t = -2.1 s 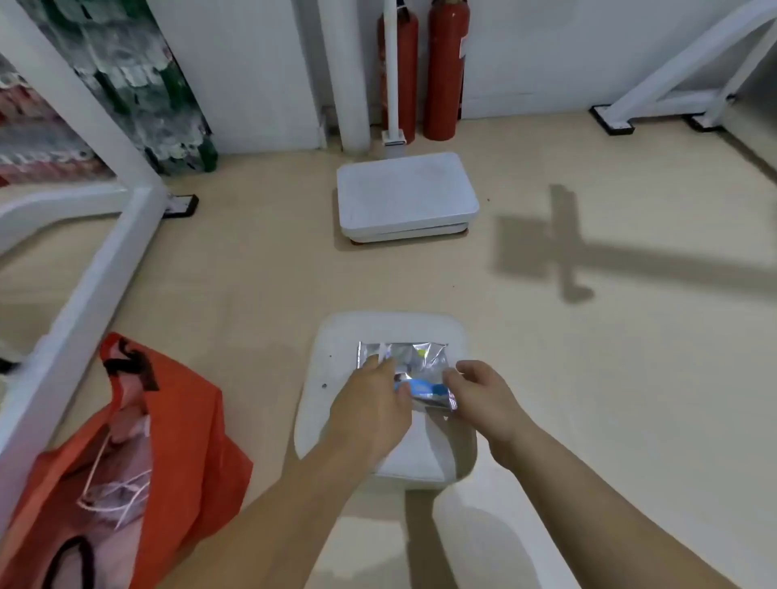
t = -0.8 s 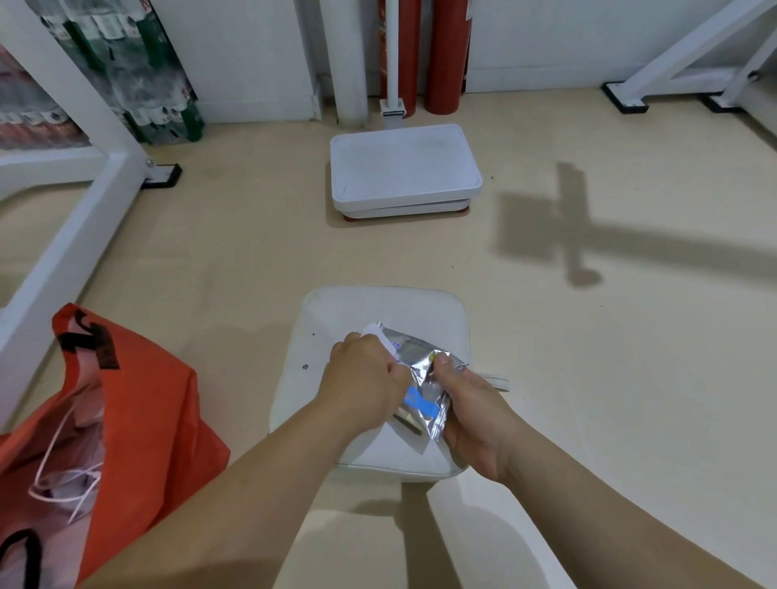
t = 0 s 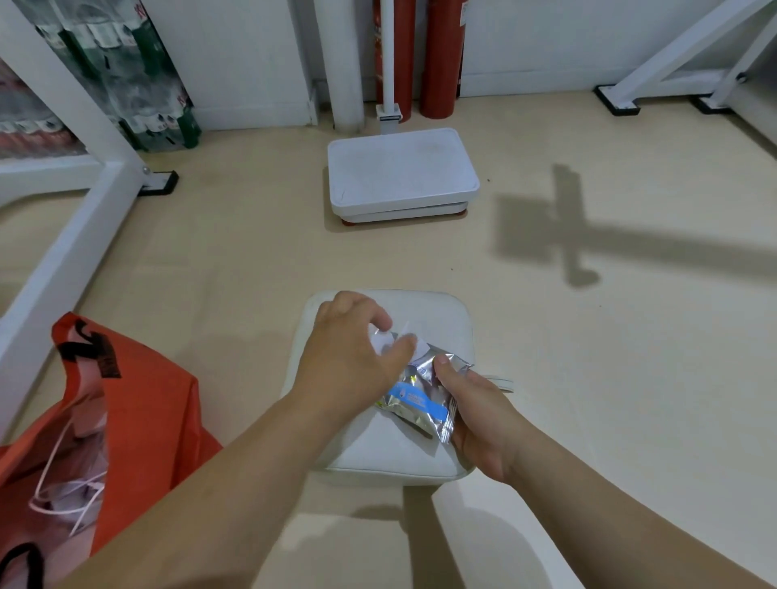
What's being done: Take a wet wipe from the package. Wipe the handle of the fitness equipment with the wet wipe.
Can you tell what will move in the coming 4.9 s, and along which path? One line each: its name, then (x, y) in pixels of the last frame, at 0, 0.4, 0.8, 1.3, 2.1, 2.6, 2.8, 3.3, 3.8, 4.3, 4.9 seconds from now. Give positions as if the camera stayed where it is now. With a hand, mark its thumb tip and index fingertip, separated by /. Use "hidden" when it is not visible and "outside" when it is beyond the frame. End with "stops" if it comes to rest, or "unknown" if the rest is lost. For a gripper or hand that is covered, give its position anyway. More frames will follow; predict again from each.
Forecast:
silver and blue wet wipe package: (421, 391) (430, 390) (430, 379) (423, 373) (388, 367) stops
white wet wipe: (388, 340) (415, 341) (410, 318) (395, 330) hidden hidden hidden hidden hidden hidden hidden
left hand: (409, 334)/(390, 330) (403, 354)/(402, 352) (407, 325)/(412, 330) (387, 290)/(380, 299) unknown

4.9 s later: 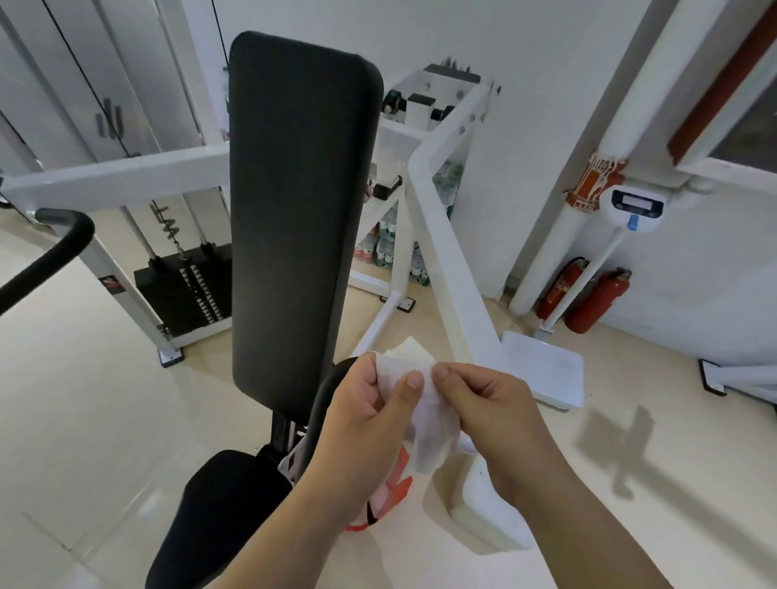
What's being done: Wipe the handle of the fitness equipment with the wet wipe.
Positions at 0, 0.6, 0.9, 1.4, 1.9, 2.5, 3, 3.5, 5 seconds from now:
white wet wipe: (425, 407) (432, 428) (422, 443) (389, 336) (404, 365) (421, 397) (419, 396) hidden (423, 397)
left hand: (418, 368)/(412, 374) (413, 374)/(443, 396) (400, 383)/(442, 406) (436, 344)/(418, 336) (444, 407)/(429, 419) (453, 422)/(433, 428) (440, 418)/(443, 403) (421, 419)/(427, 412) (426, 417)/(431, 418)
right hand: (437, 369)/(424, 369) (472, 367)/(453, 373) (456, 368)/(447, 385) (473, 365)/(491, 350) (475, 361)/(487, 341) stops

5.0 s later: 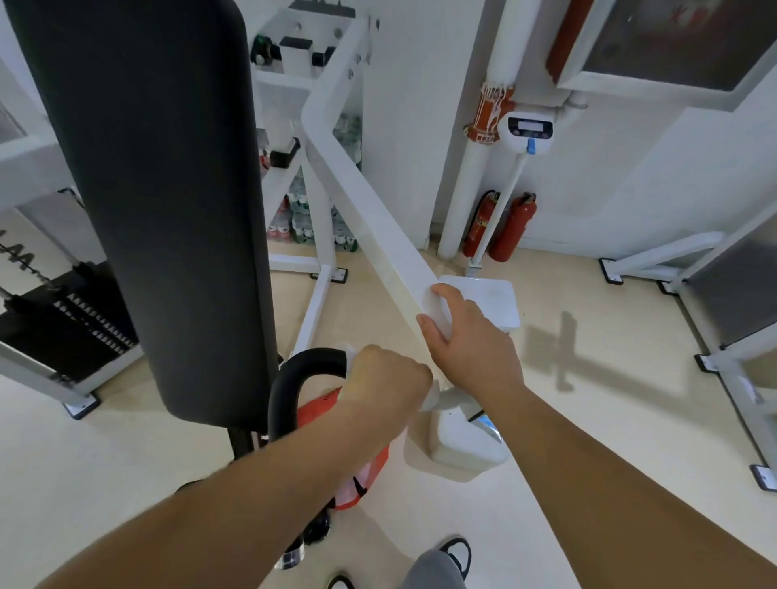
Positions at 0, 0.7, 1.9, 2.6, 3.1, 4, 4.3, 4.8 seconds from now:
white wet wipe: (386, 370) (388, 372) (360, 368) (318, 372) (336, 364) (299, 451) (304, 502) (307, 473)
left hand: (394, 389)/(400, 389) (393, 396)/(395, 393) (323, 365)/(335, 348) (342, 396)/(347, 376) (325, 377)/(330, 358) (282, 397)/(299, 436) (271, 423)/(305, 435) (231, 417)/(288, 435)
right hand: (427, 314)/(437, 290) (426, 314)/(436, 288) (413, 347)/(421, 354) (408, 344)/(422, 365) (403, 344)/(416, 362) (387, 341)/(402, 359) stops

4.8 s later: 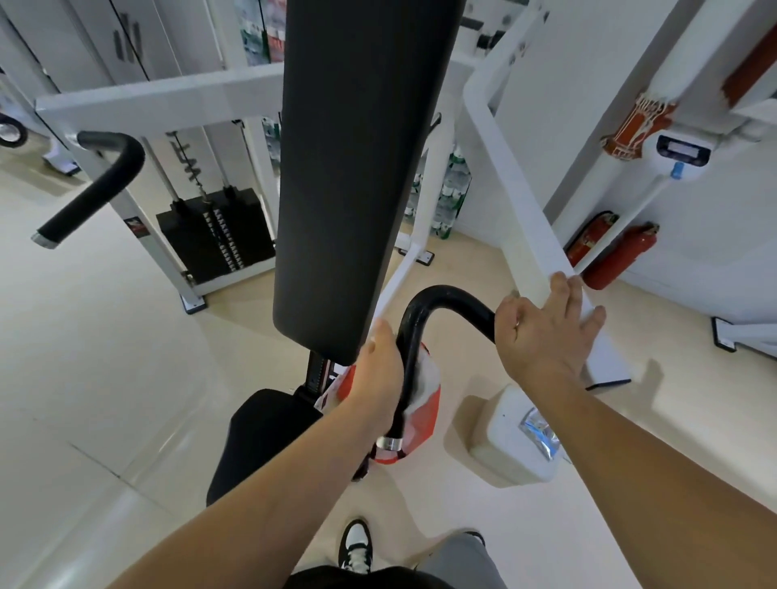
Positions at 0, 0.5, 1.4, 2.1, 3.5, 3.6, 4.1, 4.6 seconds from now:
white wet wipe: (420, 383) (439, 375) hidden (518, 266) (481, 322) (489, 328) (463, 309) (471, 293)
left hand: (375, 317)/(409, 349) (435, 424)/(428, 361) (458, 458)/(433, 492) (527, 306)/(513, 289) (489, 323)/(506, 319) (473, 311)/(491, 306) (433, 306)/(446, 293) (464, 292)/(472, 295)
right hand: (515, 298)/(513, 322) (515, 299)/(512, 325) (516, 298)/(513, 322) (557, 295)/(552, 286) (553, 288)/(547, 282) (551, 289)/(545, 283) (531, 304)/(540, 305) (530, 301)/(541, 311)

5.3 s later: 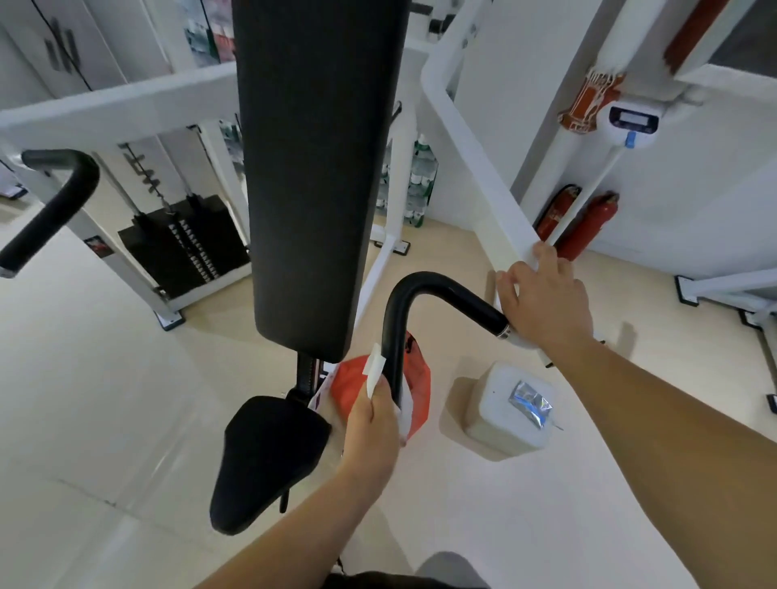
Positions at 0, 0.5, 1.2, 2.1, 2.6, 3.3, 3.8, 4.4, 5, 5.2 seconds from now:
white wet wipe: (381, 383) (413, 222) (426, 327) (448, 246) (510, 342) (415, 448) (376, 353) (330, 541) (65, 512) outside
left hand: (386, 377)/(400, 381) (415, 245)/(410, 225) (406, 347)/(424, 290) (455, 271)/(451, 258) (478, 341)/(518, 303) (420, 479)/(418, 458) (389, 379)/(385, 366) (315, 506)/(334, 504) outside/(36, 502) outside
right hand: (508, 275)/(522, 286) (502, 284)/(516, 294) (503, 282)/(511, 296) (521, 346)/(515, 337) (544, 342)/(542, 324) (461, 384)/(449, 380) (448, 422)/(431, 424) (365, 492)/(355, 510) (78, 434)/(72, 456) outside

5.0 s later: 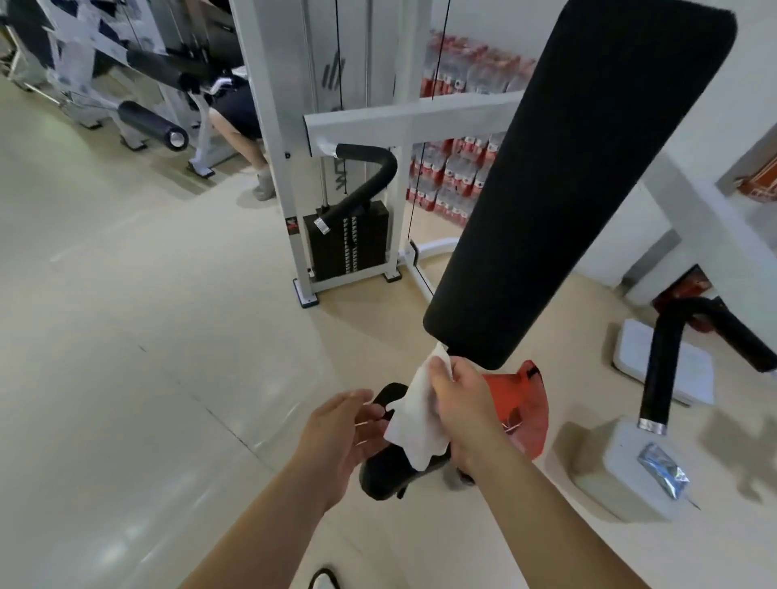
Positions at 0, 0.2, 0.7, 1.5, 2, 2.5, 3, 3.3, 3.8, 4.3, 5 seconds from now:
white wet wipe: (420, 413) (383, 368) (391, 238) (383, 147) (360, 138) (383, 164) (358, 177) (343, 160) (391, 173) (365, 172) (382, 164)
left hand: (368, 394)/(378, 401) (373, 330)/(389, 351) (379, 212)/(382, 219) (343, 109)/(352, 106) (350, 115)/(356, 109) stops
right hand: (436, 357)/(424, 373) (391, 310)/(382, 322) (417, 199)/(407, 211) (349, 149)/(353, 146) (353, 132)/(357, 134) (360, 170)/(358, 162) (334, 170)/(343, 183) (333, 162)/(353, 156) (364, 178)/(359, 167) (338, 167)/(347, 173) (356, 167)/(369, 171)

